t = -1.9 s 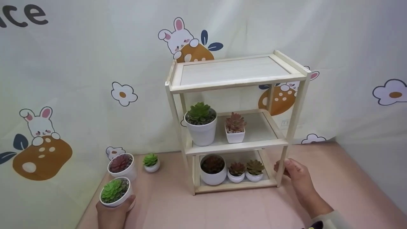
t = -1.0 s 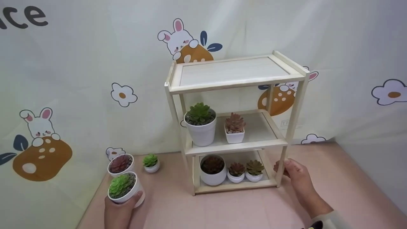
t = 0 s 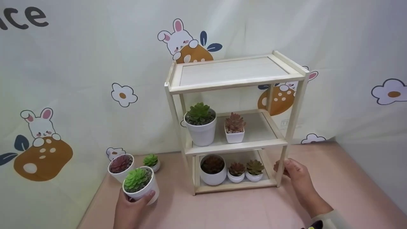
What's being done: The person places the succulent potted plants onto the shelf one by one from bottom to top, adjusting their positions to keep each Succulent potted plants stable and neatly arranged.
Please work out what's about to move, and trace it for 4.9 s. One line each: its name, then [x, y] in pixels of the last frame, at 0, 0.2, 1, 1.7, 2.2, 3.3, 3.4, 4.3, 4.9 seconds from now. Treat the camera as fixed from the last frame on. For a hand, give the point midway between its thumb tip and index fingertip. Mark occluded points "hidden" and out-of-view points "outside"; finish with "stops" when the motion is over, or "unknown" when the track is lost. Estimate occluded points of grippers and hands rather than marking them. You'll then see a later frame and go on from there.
bright green succulent in large white pot: [141, 184] [144, 184] [155, 184] [168, 184] [177, 186] [193, 186] [196, 186] [213, 185] [224, 184]

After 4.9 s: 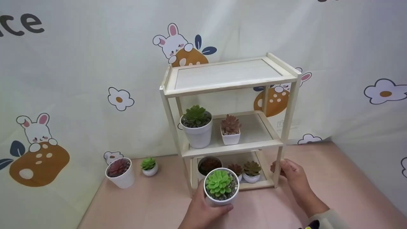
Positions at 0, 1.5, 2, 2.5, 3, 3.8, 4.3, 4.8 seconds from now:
bright green succulent in large white pot: [221, 186] [240, 177] [244, 166] [251, 155] [253, 146] [257, 138] [258, 135] [257, 134]
left hand: [220, 191] [240, 182] [244, 171] [249, 159] [252, 151] [254, 144] [253, 140] [251, 141]

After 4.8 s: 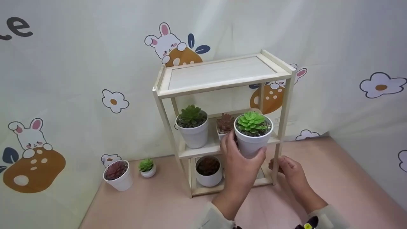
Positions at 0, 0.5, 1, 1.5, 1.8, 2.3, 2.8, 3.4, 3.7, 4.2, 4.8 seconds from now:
bright green succulent in large white pot: [253, 132] [255, 129] [256, 128] [257, 127] [257, 126] [256, 123] [257, 120] stops

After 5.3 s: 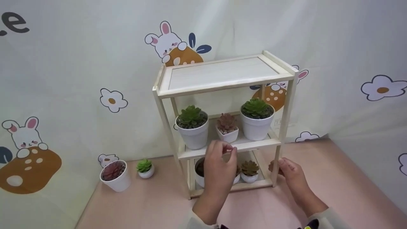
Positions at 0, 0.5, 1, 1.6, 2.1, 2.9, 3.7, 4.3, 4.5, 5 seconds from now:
left hand: [232, 151] [215, 153] [191, 157] [160, 154] [148, 161] [143, 167] [145, 169] [150, 168] [149, 169] [146, 168]

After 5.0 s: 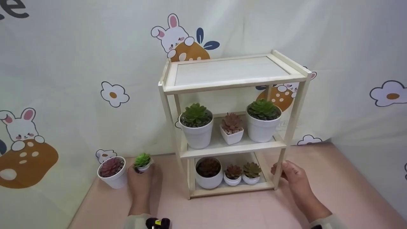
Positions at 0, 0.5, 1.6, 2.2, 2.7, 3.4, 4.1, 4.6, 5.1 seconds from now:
green succulent in small ridged white pot: [143, 162] [143, 160] [144, 146] [144, 142] [142, 136] [137, 102] [141, 80] [167, 64] [192, 61]
left hand: [145, 166] [144, 163] [144, 149] [143, 145] [142, 139] [137, 107] [142, 85] [167, 72] [191, 69]

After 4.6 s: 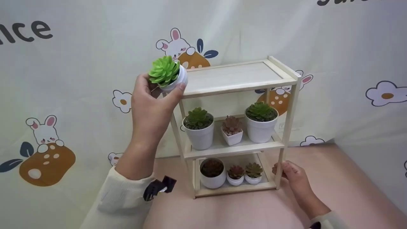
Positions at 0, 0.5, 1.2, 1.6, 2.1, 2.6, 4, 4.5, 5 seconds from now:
green succulent in small ridged white pot: [169, 74] [191, 70] [194, 71] stops
left hand: [170, 80] [191, 76] [194, 77] [194, 76] [192, 79] [188, 86] [171, 149] [152, 152] [122, 162]

